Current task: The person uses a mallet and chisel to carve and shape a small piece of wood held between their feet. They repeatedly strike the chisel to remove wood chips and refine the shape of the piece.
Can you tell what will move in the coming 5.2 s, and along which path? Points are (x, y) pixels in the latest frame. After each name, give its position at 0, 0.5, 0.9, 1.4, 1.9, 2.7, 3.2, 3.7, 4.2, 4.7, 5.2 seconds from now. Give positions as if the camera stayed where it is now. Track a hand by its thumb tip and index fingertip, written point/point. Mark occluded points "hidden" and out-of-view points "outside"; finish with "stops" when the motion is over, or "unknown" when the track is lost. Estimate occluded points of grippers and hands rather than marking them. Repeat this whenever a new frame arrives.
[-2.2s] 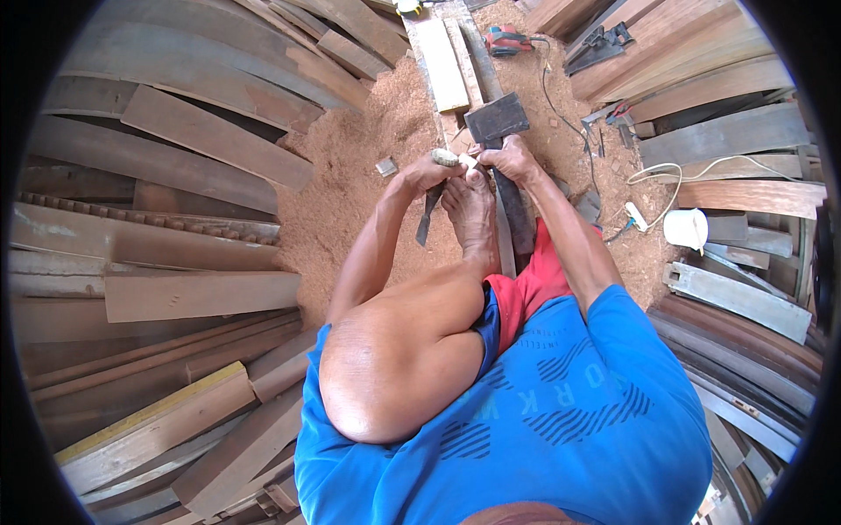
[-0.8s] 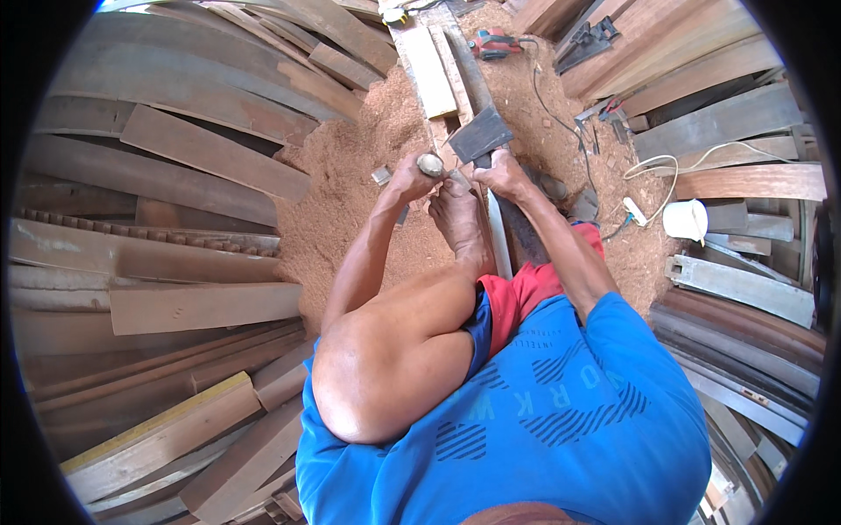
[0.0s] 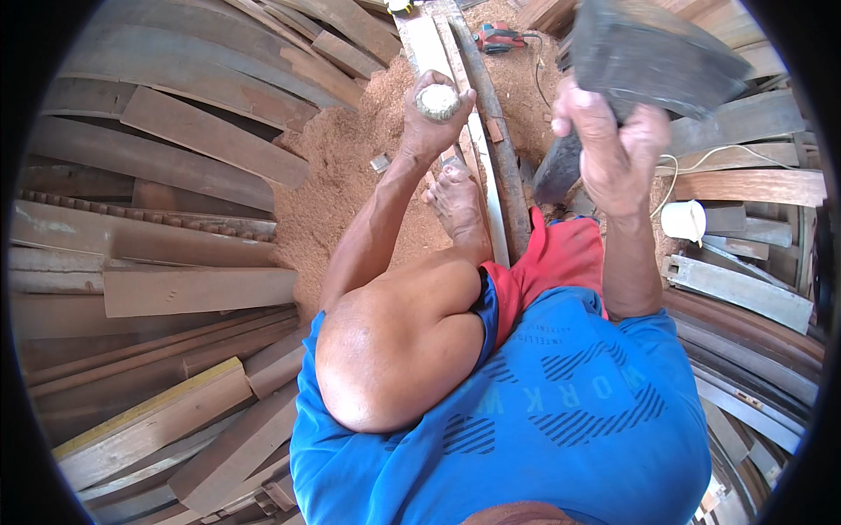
dark wooden mallet: (644, 68) (696, 85) (495, 70) (458, 99) (495, 73) (493, 73) (510, 79) (478, 135) (597, 72) (663, 76) (504, 62)
chisel with mushroomed handle end: (438, 104) (450, 119) (449, 117) (443, 135) (442, 126) (445, 140) (418, 113) (448, 164) (441, 114) (449, 126) (438, 129)
left hand: (472, 97)/(454, 96) (477, 104)/(461, 105) (479, 107)/(465, 105) (474, 119)/(466, 107) (472, 118)/(463, 99) (474, 141)/(463, 115) (458, 101)/(448, 82) (482, 151)/(479, 126) (473, 107)/(460, 103) (478, 113)/(465, 112) (470, 118)/(458, 111)
right hand: (572, 92)/(562, 84) (628, 92)/(612, 57) (500, 104)/(519, 102) (490, 114)/(519, 111) (500, 120)/(525, 116) (480, 126)/(504, 123) (496, 130)/(499, 112) (506, 156)/(526, 152) (540, 113)/(533, 85) (564, 87)/(570, 82) (487, 116)/(509, 108)

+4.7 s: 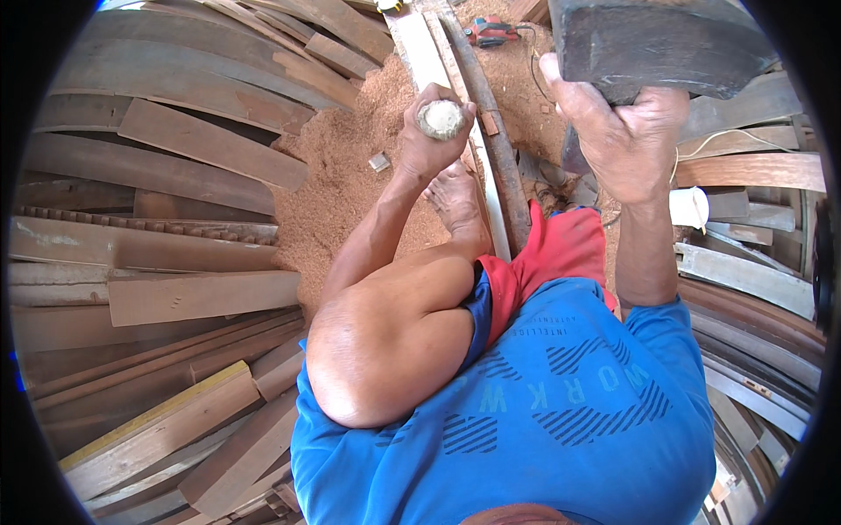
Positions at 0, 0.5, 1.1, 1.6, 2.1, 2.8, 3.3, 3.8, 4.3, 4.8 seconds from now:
dark wooden mallet: (650, 55) (490, 53) (623, 28) (461, 89) (483, 86) (477, 100) (491, 111) (593, 37) (502, 63) (546, 38)
chisel with mushroomed handle end: (440, 121) (430, 124) (424, 109) (439, 136) (447, 139) hidden hidden (440, 108) (437, 126) (435, 112)
left hand: (469, 107)/(455, 106) (461, 112)/(449, 105) (459, 99)/(444, 100) (474, 121)/(463, 102) (474, 120)/(466, 100) (494, 118)/(487, 95) (480, 124)/(469, 98) (472, 101)/(459, 98) (469, 117)/(461, 100) (466, 103)/(451, 103)
right hand: (550, 73)/(555, 68) (475, 108)/(497, 98) (532, 54)/(527, 20) (486, 117)/(503, 102) (493, 125)/(510, 111) (498, 121)/(522, 110) (500, 147)/(518, 136) (519, 78)/(531, 74) (477, 111)/(509, 112) (505, 81)/(512, 71)

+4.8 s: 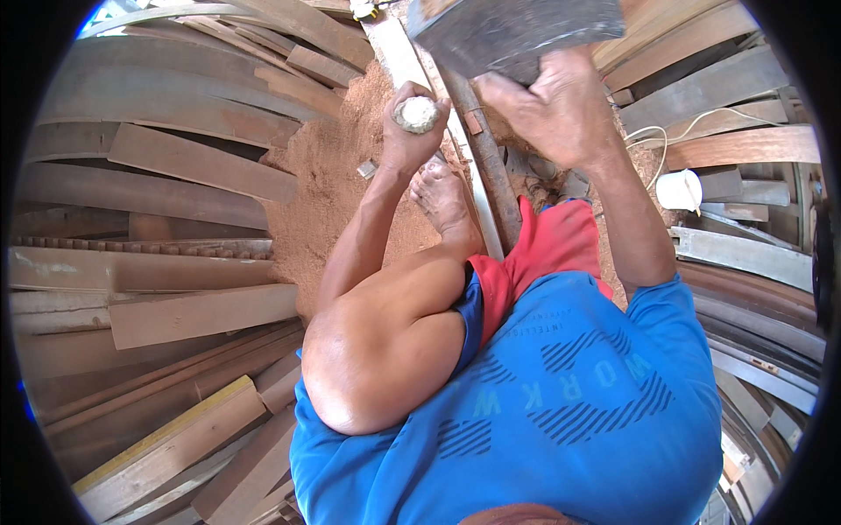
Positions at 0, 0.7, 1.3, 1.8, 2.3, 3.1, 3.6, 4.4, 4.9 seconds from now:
dark wooden mallet: (515, 34) (457, 104) (477, 61) (469, 95) (489, 94) (536, 111) (537, 111) (524, 102) (519, 94)
chisel with mushroomed handle end: (417, 117) (432, 145) (404, 129) (432, 145) (411, 139) (508, 159) (508, 152) (503, 136) (498, 128)
small notched wood block: hidden hidden hidden hidden hidden (448, 156) (433, 115) (419, 110) (425, 107)
left hand: (446, 106)/(432, 107) (458, 128)/(451, 110) (439, 115)/(427, 101) (460, 136)/(454, 112) (453, 122)/(427, 103) (456, 162)/(438, 139) (414, 105)/(428, 112) (430, 128)/(406, 122) (431, 131)/(415, 104)
right hand: (477, 82)/(485, 71) (473, 125)/(493, 117) (470, 116)/(489, 107) (476, 146)/(500, 141) (465, 140)/(460, 120) (515, 135)/(516, 133) (515, 134)/(518, 134) (510, 122)/(511, 127) (505, 115)/(506, 120)

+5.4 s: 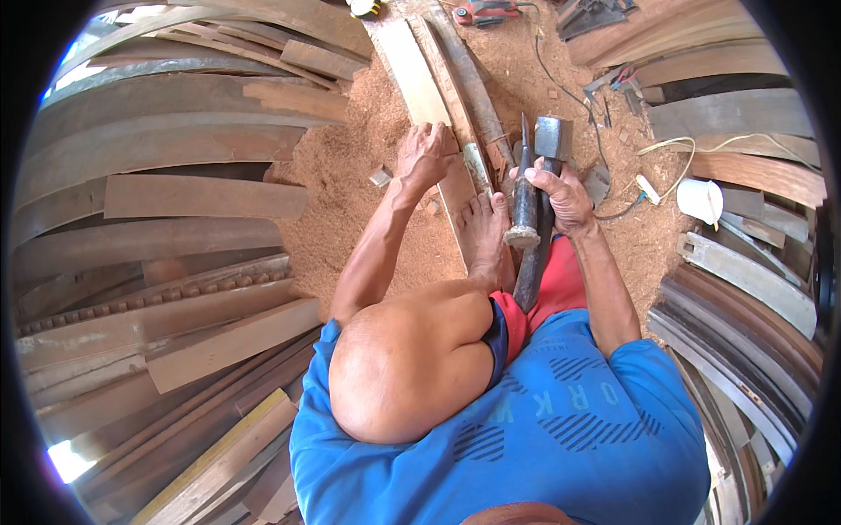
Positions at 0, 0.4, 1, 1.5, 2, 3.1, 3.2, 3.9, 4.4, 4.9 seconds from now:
dark wooden mallet: (553, 144) (539, 135) (490, 119) (467, 99) (446, 102) (480, 133) (480, 133) (473, 141) (562, 171) (583, 197)
chisel with mushroomed handle end: (524, 186) (512, 180) (435, 154) (400, 148) (405, 146) (432, 144) (436, 147) (398, 190) (358, 164) (441, 142)
small notched wood block: (448, 142) (444, 142) (444, 142) (458, 140) (446, 143) (453, 167) (456, 170) (456, 191) (457, 222) (457, 222)
left hand: (453, 159)/(441, 126) (445, 156)/(421, 120) (455, 206)/(448, 187) (430, 177)/(418, 175) (433, 174)/(422, 166) (462, 196)/(447, 165) (458, 197)/(450, 172) (420, 192)/(405, 165) (380, 156)/(399, 147) (477, 144)/(471, 141)
right hand: (533, 173)/(538, 171) (516, 165)/(518, 159) (468, 157)/(470, 154) (456, 139)/(482, 142) (450, 142)/(462, 132) (467, 168)/(470, 163) (468, 170)/(471, 161) (468, 176)/(473, 152) (537, 208)/(537, 197) (541, 257)/(553, 236)

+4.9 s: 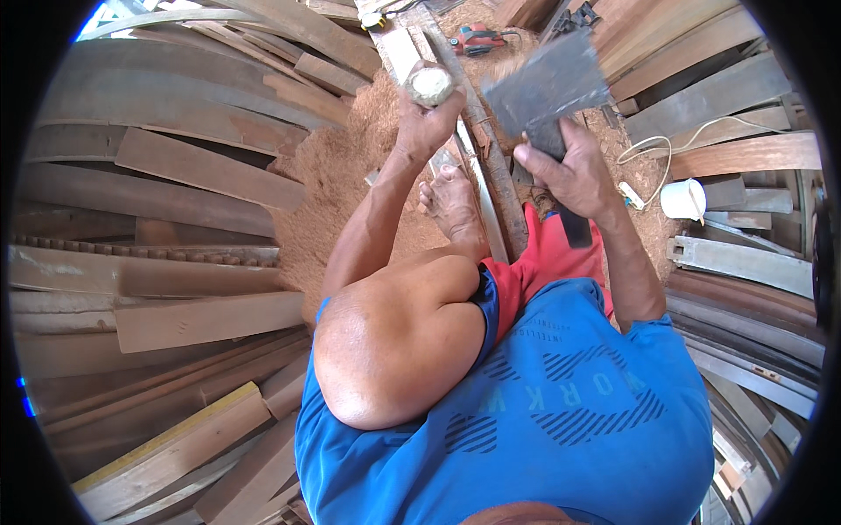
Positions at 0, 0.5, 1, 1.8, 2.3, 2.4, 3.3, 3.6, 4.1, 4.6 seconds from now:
dark wooden mallet: (545, 92) (747, 102) (746, 87) (561, 27) (465, 93) (488, 104) (550, 104) (539, 114) (567, 124) (548, 118)
chisel with mushroomed handle end: (430, 87) (442, 101) (458, 118) (463, 108) (454, 137) (458, 157) hidden hidden (391, 182) (391, 182)
small notched wood block: (444, 160) (444, 160) (444, 160) (444, 160) (444, 160) (444, 160) (444, 160) (455, 144) (420, 105) (433, 113)
left hand: (459, 88)/(454, 86) (474, 93)/(456, 94) (483, 108)/(465, 111) (489, 109)/(477, 103) (481, 128)/(476, 114) (487, 140)/(482, 126) (434, 147)/(416, 130) (462, 145)/(441, 129) (429, 116)/(407, 100) (430, 143)/(417, 114)
right hand: (521, 148)/(530, 138) (658, 103)/(662, 62) (662, 85)/(659, 47) (499, 76)/(510, 59) (496, 119)/(503, 93) (504, 137)/(512, 107) (517, 147)/(525, 152) (507, 160)/(511, 161) (536, 158)/(543, 167) (520, 151)/(528, 157)

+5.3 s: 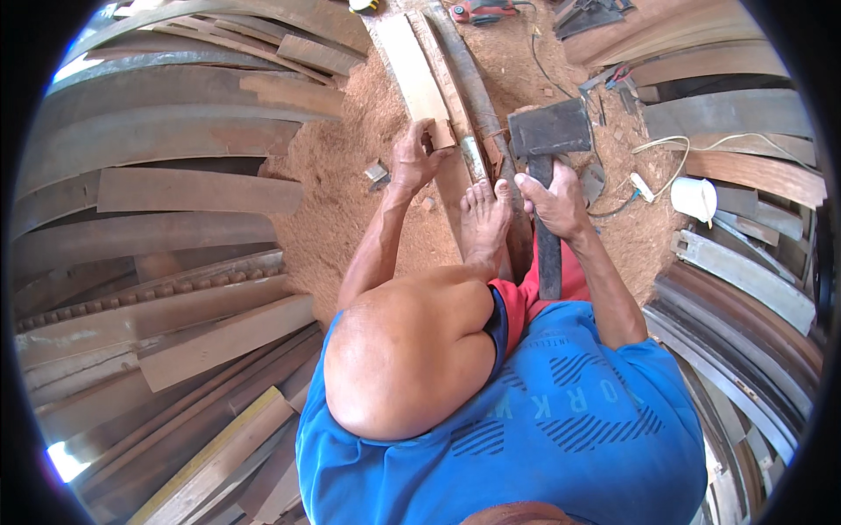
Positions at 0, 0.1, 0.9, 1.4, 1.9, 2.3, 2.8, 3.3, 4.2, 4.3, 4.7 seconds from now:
dark wooden mallet: (548, 135) (524, 117) (466, 93) (465, 97) (456, 121) (450, 128) (509, 85) (485, 110) (470, 104) (465, 115) (462, 116)
small notched wood block: (439, 135) (440, 135) (453, 138) (455, 140) (448, 137) (448, 138) (454, 131) stops
right hand: (519, 174)/(527, 173) (508, 163)/(516, 154) (463, 132)/(477, 132) (463, 135)/(475, 127) (471, 141)/(478, 127) (469, 141)/(475, 123) (487, 120)/(494, 124) (476, 146)/(483, 150) (479, 140)/(485, 113) (483, 140)/(488, 115) (477, 146)/(481, 123)

